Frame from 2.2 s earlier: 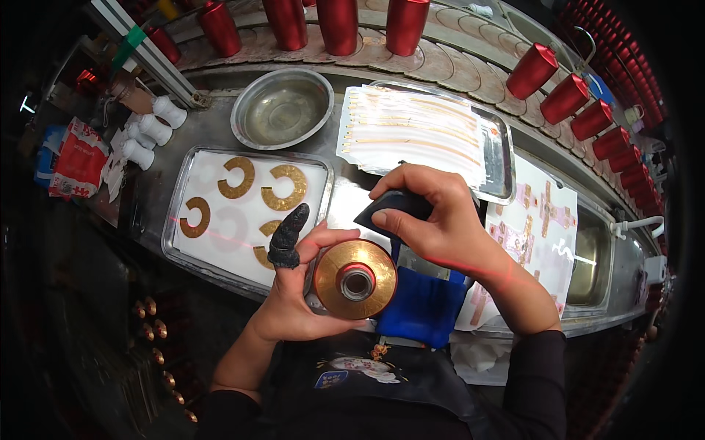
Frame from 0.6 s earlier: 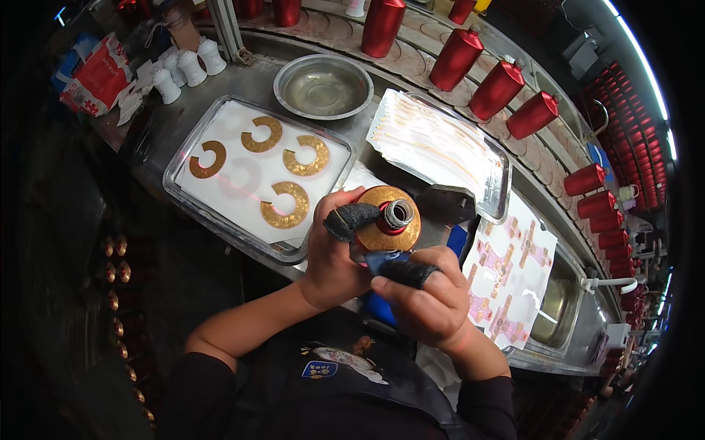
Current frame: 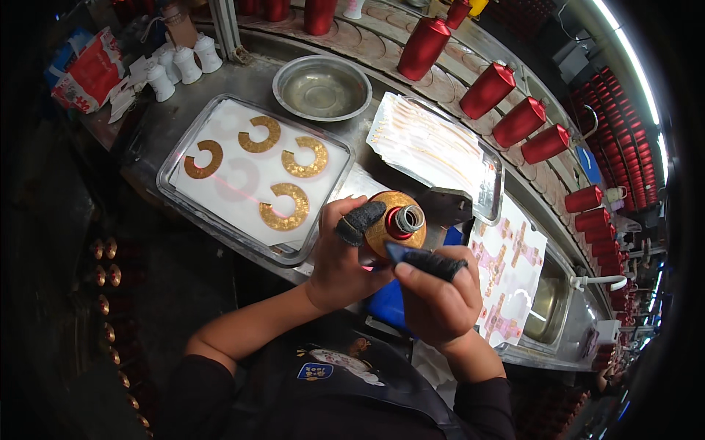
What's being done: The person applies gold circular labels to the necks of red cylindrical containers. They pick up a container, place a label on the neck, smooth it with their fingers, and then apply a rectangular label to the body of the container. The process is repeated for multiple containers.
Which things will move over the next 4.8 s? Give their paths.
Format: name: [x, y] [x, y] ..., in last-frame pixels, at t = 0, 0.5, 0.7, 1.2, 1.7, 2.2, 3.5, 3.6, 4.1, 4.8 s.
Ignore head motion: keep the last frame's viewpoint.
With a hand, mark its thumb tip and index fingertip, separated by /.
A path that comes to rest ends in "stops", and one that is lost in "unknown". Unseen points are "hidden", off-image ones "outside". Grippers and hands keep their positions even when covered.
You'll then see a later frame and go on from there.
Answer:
red bottle with gold shoulder: [386, 231] [379, 232] [386, 233] [385, 243] [389, 242] [390, 230] [439, 272] [434, 269] [440, 266] [440, 266]
dark blue scraper: [405, 257] [435, 247] [442, 226] [419, 203] [426, 204] [401, 280] [444, 287] [440, 285] [463, 313] [463, 301]
left hand: [397, 259]/[372, 204] [393, 264]/[374, 201] [387, 274]/[384, 203] [364, 304]/[372, 203] [369, 291]/[379, 205] [392, 263]/[361, 192] [457, 263]/[409, 225] [444, 269]/[401, 224] [401, 144]/[380, 131] [363, 104]/[352, 86]
right hand: [398, 285]/[390, 268] [428, 240]/[441, 224] [432, 220]/[443, 206] [401, 214]/[403, 194] [414, 207]/[419, 187] [402, 293]/[401, 285] [428, 294]/[440, 260] [424, 293]/[440, 259] [454, 292]/[459, 267] [454, 285]/[461, 259]

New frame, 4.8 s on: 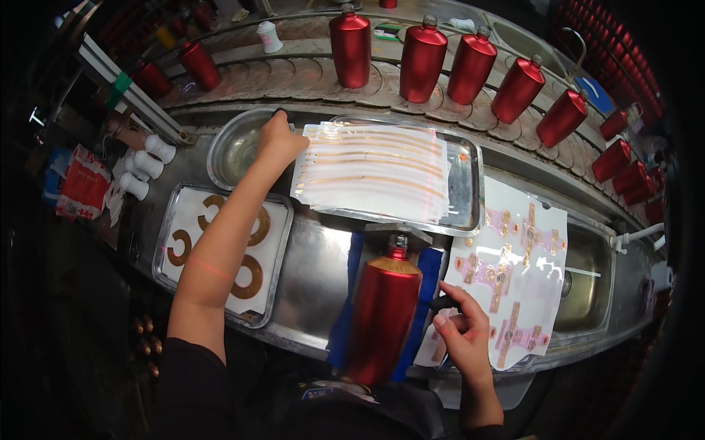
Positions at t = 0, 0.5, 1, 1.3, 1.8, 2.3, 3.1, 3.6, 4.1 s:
red bottle with gold shoulder: [384, 315] [384, 315] [384, 315] [384, 315] [401, 314] [407, 314] [421, 313] [427, 316] [431, 317]
dark blue scraper: [449, 335] [480, 267] [445, 406] [423, 404] [439, 405] [450, 401] [462, 400] [465, 403] [467, 404]
thin gold strip label: hidden hidden [404, 360] [385, 365] [400, 363] [407, 363] [419, 362] [428, 366] [427, 366]
left hand: [302, 141]/[286, 126] [462, 171]/[458, 147] [373, 357]/[379, 315] [361, 357]/[349, 344] [382, 358]/[376, 306] [380, 356]/[367, 296] [389, 355]/[374, 296] [406, 365]/[386, 305] [400, 359]/[384, 303]
right hand: [435, 319]/[443, 284] [472, 213]/[463, 159] [429, 372]/[434, 371] [405, 374]/[414, 374] [423, 368]/[432, 370] [437, 365]/[441, 370] [450, 364]/[453, 368] [454, 366]/[458, 370] [457, 368]/[460, 371]

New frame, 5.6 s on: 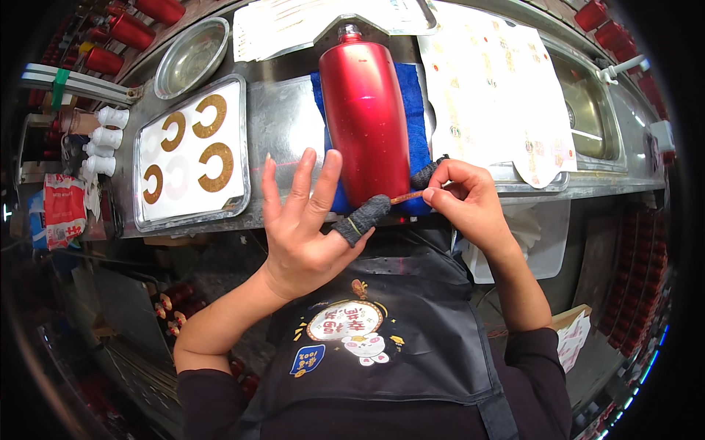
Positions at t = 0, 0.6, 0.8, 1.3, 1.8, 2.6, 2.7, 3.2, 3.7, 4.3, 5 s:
thin gold strip label: [403, 198] [387, 204] [390, 204] [397, 202] [399, 202] [402, 202] [405, 201] [390, 206] [400, 203] [390, 206] [405, 202]
left hand: [357, 226]/[360, 210] [380, 205]/[373, 158] [365, 227]/[350, 180] [359, 228]/[363, 197] [400, 211]/[406, 195] [364, 222]/[373, 202] [365, 220]/[382, 203] [372, 213]/[355, 170] [360, 223]/[370, 204] [376, 214]/[358, 169] [365, 221]/[380, 204]

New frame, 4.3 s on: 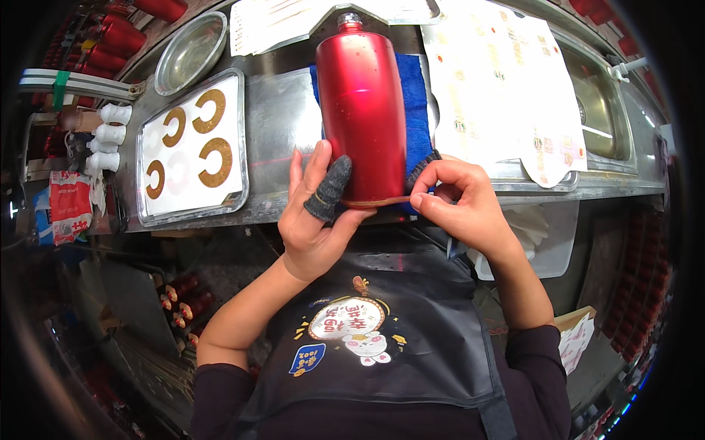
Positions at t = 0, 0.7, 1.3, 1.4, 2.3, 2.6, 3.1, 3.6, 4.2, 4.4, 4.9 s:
thin gold strip label: [380, 202] [396, 198] [383, 203] [382, 203] [395, 198] [383, 203] [397, 199] [380, 202] [390, 200] [394, 199] [365, 206]
left hand: [366, 210]/[347, 166] [356, 217]/[369, 201] [354, 220]/[340, 183] [351, 222]/[338, 188] [380, 204]/[384, 170] [355, 226]/[339, 186] [354, 216]/[367, 200] [376, 208]/[360, 156] [360, 204]/[334, 146] [363, 205]/[335, 144] [345, 207]/[317, 149]
right hand: [415, 200]/[421, 201] [422, 195]/[424, 198] [418, 203]/[425, 204] [420, 204]/[427, 205] [415, 198]/[421, 196] [418, 203]/[425, 205] [422, 196]/[426, 199] [414, 197]/[420, 197] [374, 204]/[412, 183] [379, 203]/[413, 181] [388, 199]/[407, 184]

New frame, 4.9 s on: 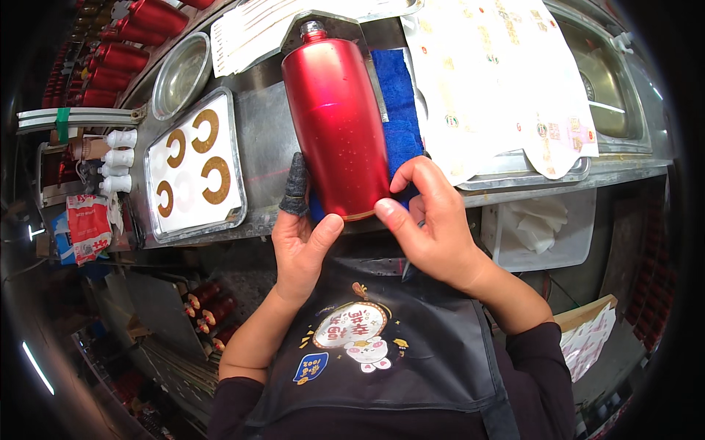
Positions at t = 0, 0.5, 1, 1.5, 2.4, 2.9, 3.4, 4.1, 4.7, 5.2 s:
red bottle with gold shoulder: [337, 123] [335, 124] [339, 121] [338, 121] [336, 119] [348, 119] [348, 120] [340, 128] [339, 135] [352, 129]
dark blue scraper: hidden hidden hidden hidden hidden hidden hidden [571, 75] [557, 63] [553, 46]
thin gold strip label: [358, 216] [349, 218] [371, 208] [358, 207] [362, 207] [364, 207] [357, 211] [357, 212] [356, 221] [369, 220]
left hand: [339, 218]/[307, 161] [344, 227]/[310, 177] [351, 240]/[333, 206] [355, 240]/[344, 211] [369, 192]/[384, 143] [357, 202]/[328, 155] [366, 201]/[349, 154] [356, 206]/[336, 160] [358, 214]/[326, 160] [371, 214]/[352, 164]
right hand: [380, 207]/[399, 190] [371, 208]/[395, 189] [356, 210]/[394, 180] [372, 202]/[395, 182] [399, 239]/[381, 229] [410, 231]/[397, 218] [400, 246]/[377, 232] [574, 54]/[577, 55] [540, 25]/[548, 36] [544, 9]/[548, 10]

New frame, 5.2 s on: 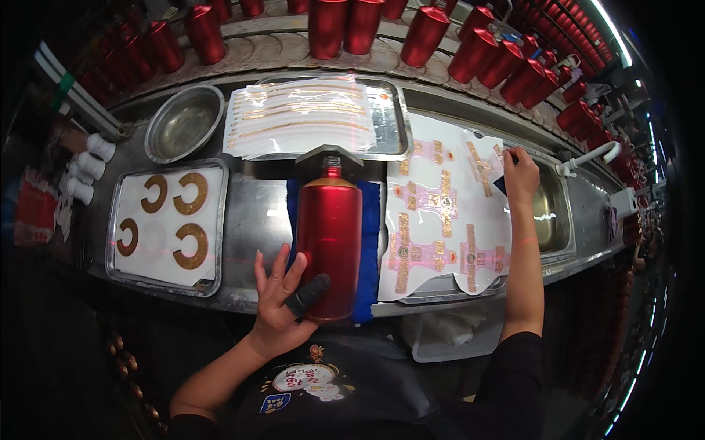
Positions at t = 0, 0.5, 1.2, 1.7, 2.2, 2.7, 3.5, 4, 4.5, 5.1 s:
red bottle with gold shoulder: [328, 244] [329, 237] [319, 229] [319, 229] [319, 229] [315, 227] stops
dark blue scraper: [503, 184] [504, 225] [390, 220] [375, 214] hidden hidden hidden hidden hidden hidden
thin gold strip label: [329, 319] [331, 310] [323, 304] [323, 304] [323, 304] [321, 302] [320, 304] [319, 305] [317, 304] [311, 304]
cross-shaped gold-lettered label: [481, 168] [438, 181] [322, 235] [324, 230] [320, 226] stops
left hand: [329, 313]/[327, 277] [331, 319]/[321, 259] [297, 269]/[288, 234] [297, 260]/[286, 238] [311, 279]/[307, 213] [315, 282]/[310, 211] [306, 290]/[303, 225] unknown
right hand: [507, 152]/[510, 152] [479, 164]/[484, 164] [323, 193]/[334, 189] [328, 167]/[336, 165] [337, 279]/[333, 215] [326, 266]/[324, 193] [321, 279]/[317, 205] [322, 268]/[319, 190] [322, 271]/[315, 194] [322, 269]/[328, 182]

